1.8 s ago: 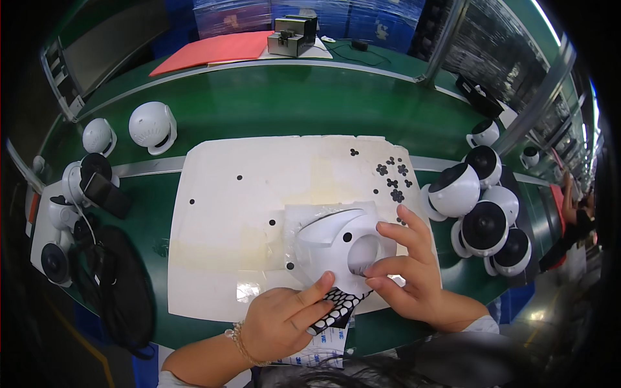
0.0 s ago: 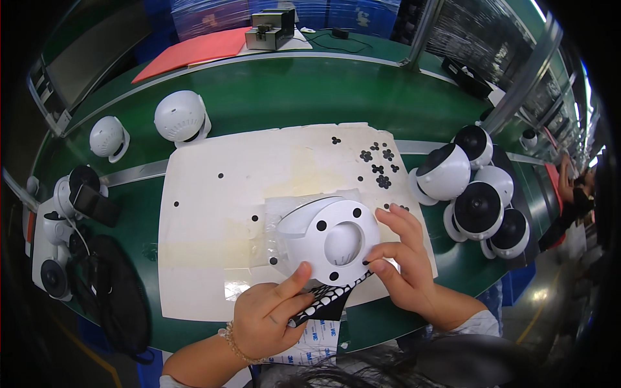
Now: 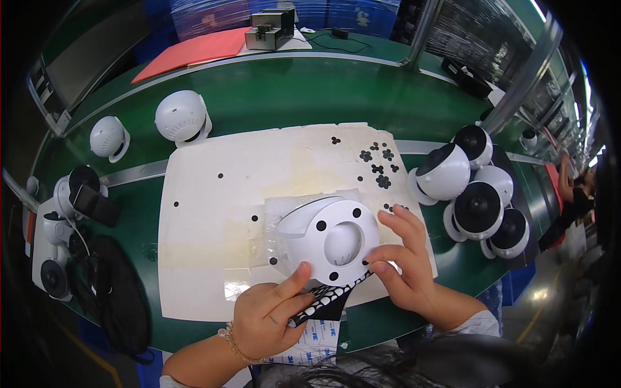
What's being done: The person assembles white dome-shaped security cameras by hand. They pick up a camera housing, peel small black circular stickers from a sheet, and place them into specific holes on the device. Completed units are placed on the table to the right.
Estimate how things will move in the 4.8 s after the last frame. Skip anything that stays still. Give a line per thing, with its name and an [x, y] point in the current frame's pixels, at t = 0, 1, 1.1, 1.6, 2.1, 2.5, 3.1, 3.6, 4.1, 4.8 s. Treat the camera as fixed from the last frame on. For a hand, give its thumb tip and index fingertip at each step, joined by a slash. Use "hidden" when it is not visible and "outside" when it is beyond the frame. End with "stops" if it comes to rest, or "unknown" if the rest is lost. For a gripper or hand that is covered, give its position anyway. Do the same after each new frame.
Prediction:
white dome camera: [327, 241] [277, 81] stops
white dome camera: [182, 117] [182, 117] [182, 117] [269, 102] [321, 234] [325, 235] stops
black dot sticker sheet: [328, 300] [349, 303] [348, 303] [348, 295] [324, 297] [299, 306] [301, 307] [324, 297] [333, 299] [332, 299]
left hand: [300, 311]/[305, 299] [320, 318]/[332, 311] [318, 316]/[331, 306] [319, 313]/[336, 292] [307, 305]/[306, 287] [305, 307]/[305, 289] [304, 308]/[302, 294] [306, 309]/[302, 297] [301, 317]/[308, 306] [300, 318]/[307, 306]
right hand: [374, 266]/[371, 257] [320, 133]/[321, 130] [255, 155]/[254, 146] [285, 99]/[293, 89] [369, 219]/[378, 195] [326, 308]/[320, 296] [324, 328]/[308, 327] [341, 352]/[329, 355] [369, 210]/[367, 156] [370, 220]/[363, 186]

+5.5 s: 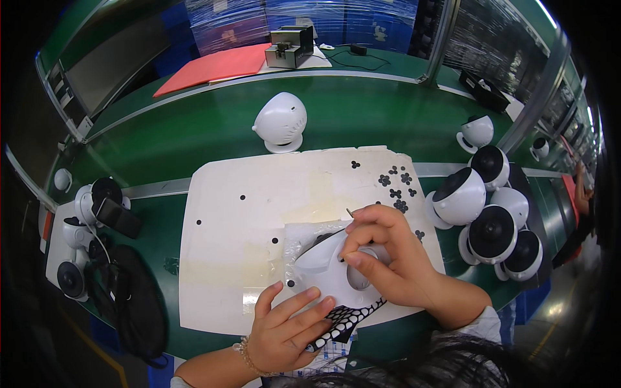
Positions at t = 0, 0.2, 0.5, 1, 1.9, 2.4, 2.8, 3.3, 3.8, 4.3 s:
white dome camera: [330, 267] [329, 267] [341, 268] [345, 268] [346, 268] [353, 266] [353, 265] [353, 267] [342, 104] [406, 119]
white dome camera: [280, 121] [280, 121] [280, 121] [280, 121] [280, 121] [280, 121] [280, 121] [280, 121] [280, 121] [425, 118]
black dot sticker sheet: [344, 322] [344, 323] [342, 323] [346, 324] [354, 323] [355, 321] [354, 321] [354, 320] [364, 334] [367, 335]
left hand: [318, 340]/[325, 324] [320, 340]/[326, 325] [322, 336]/[324, 325] [328, 332]/[325, 326] [334, 336]/[320, 329] [332, 335]/[320, 328] [331, 333]/[321, 327] [330, 336]/[319, 329] [323, 351]/[341, 337] [330, 351]/[359, 332]
right hand: [356, 258]/[356, 217] [354, 268]/[347, 242] [371, 295]/[372, 282] [365, 301]/[365, 296] [392, 294]/[392, 285] [387, 285]/[385, 277] [387, 284]/[385, 278] [383, 282]/[369, 268] [342, 144]/[338, 137] [405, 137]/[414, 132]

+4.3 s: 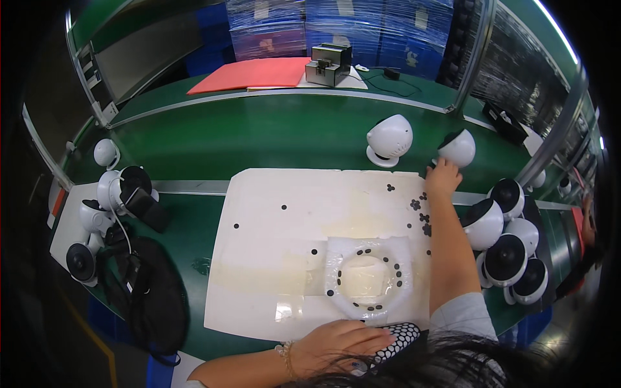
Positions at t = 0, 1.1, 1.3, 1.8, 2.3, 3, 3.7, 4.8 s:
white dome camera: [456, 150] [387, 279] [383, 278] [383, 278] [383, 278] [382, 278] [384, 278] [374, 278]
black dot sticker sheet: [396, 341] [361, 324] [361, 327] [370, 323] [368, 323] [375, 330] [369, 332] [366, 331]
left hand: [359, 357]/[390, 338] [345, 332]/[346, 320] [344, 330]/[344, 320] [342, 327]/[337, 319] [344, 325]/[333, 321] [343, 342]/[365, 331] [338, 340]/[360, 330] [342, 335]/[362, 323]
right hand: [433, 165]/[441, 161] [414, 273]/[430, 242] [398, 327]/[401, 306] [418, 318]/[421, 308] [419, 313]/[415, 296] [426, 268]/[449, 226] [421, 278]/[430, 262] [404, 278]/[401, 254]

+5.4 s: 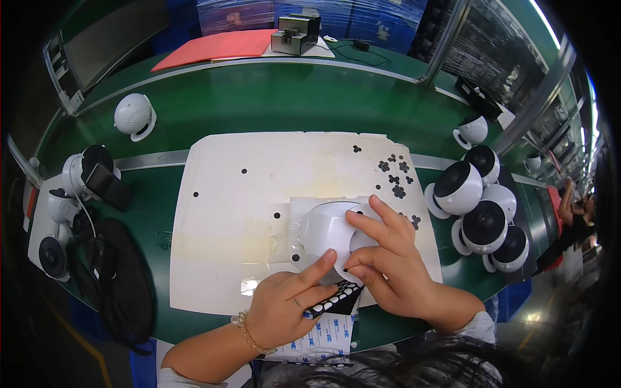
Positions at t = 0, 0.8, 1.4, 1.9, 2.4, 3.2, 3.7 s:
white dome camera: [336, 238] [351, 239] [350, 240] [368, 190] [424, 121] stops
white dome camera: [135, 116] [135, 116] [135, 116] [135, 116] [135, 116] [253, 131] [358, 237]
black dot sticker sheet: [335, 299] [338, 298] [339, 298] [355, 296] [368, 302] [375, 312] [344, 300]
left hand: [314, 306]/[331, 292] [320, 303]/[326, 292] [319, 302]/[325, 290] [327, 313]/[338, 300] [344, 325]/[350, 318] [342, 334]/[361, 321] [323, 312]/[335, 292]
right hand: [357, 271]/[354, 265] [380, 277]/[382, 270] [380, 277]/[380, 267] [412, 173]/[404, 168] [345, 134]/[349, 132] [310, 107]/[309, 109] [381, 224]/[377, 213]

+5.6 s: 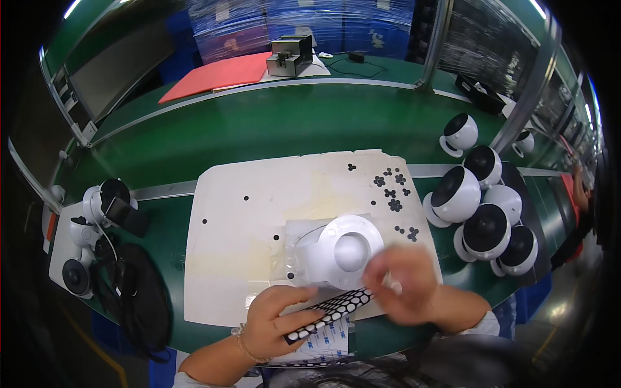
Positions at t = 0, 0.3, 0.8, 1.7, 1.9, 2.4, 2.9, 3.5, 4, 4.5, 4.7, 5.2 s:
white dome camera: [338, 252] [342, 258] [336, 256] [323, 260] [323, 260] [333, 258] [332, 257] [340, 256] [344, 253] [344, 254] [350, 232] [396, 126]
right hand: [372, 286]/[364, 271] [377, 236]/[381, 185] [382, 237]/[376, 213] [346, 253]/[351, 211] [353, 256]/[342, 236] [359, 291]/[356, 287] [356, 293]/[351, 283] [354, 324]/[349, 323] [381, 273]/[381, 269] [382, 272]/[376, 255] [394, 224]/[383, 218] [384, 160]/[387, 155]

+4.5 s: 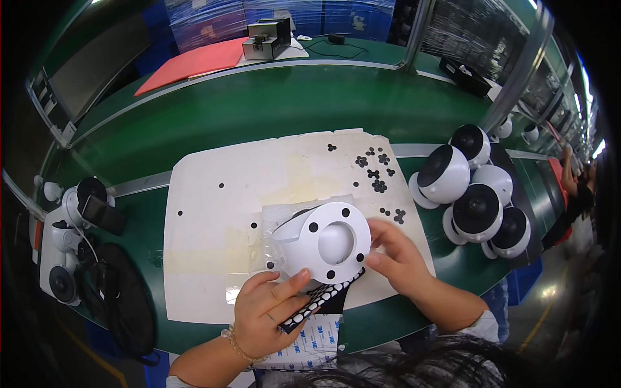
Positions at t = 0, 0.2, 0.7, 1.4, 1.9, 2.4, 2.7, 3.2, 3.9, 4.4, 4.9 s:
white dome camera: [320, 242] [322, 217] [374, 105] [409, 106] stops
white dome camera: [441, 175] [441, 175] [441, 175] [396, 195] [315, 240] stops
black dot sticker sheet: [324, 299] [323, 299] [327, 302] [331, 314] [315, 300] [307, 304] [308, 299] [306, 298] [299, 307] [309, 309] [311, 300]
left hand: [302, 310]/[303, 302] [305, 312]/[303, 302] [304, 321]/[309, 300] [304, 332]/[318, 312] [298, 310]/[294, 300] [295, 306]/[288, 298] [290, 301]/[280, 298] [285, 298]/[274, 301] [298, 307]/[288, 304] [306, 315]/[300, 304] [301, 303]/[302, 290]
right hand: [366, 258]/[358, 240] [376, 206]/[364, 201] [363, 141]/[366, 136] [412, 199]/[415, 190] [355, 230]/[368, 189] [339, 294]/[332, 288] [352, 291]/[349, 277] [353, 289]/[342, 280] [333, 315]/[313, 322] [322, 349]/[311, 359] [326, 304]/[324, 293]

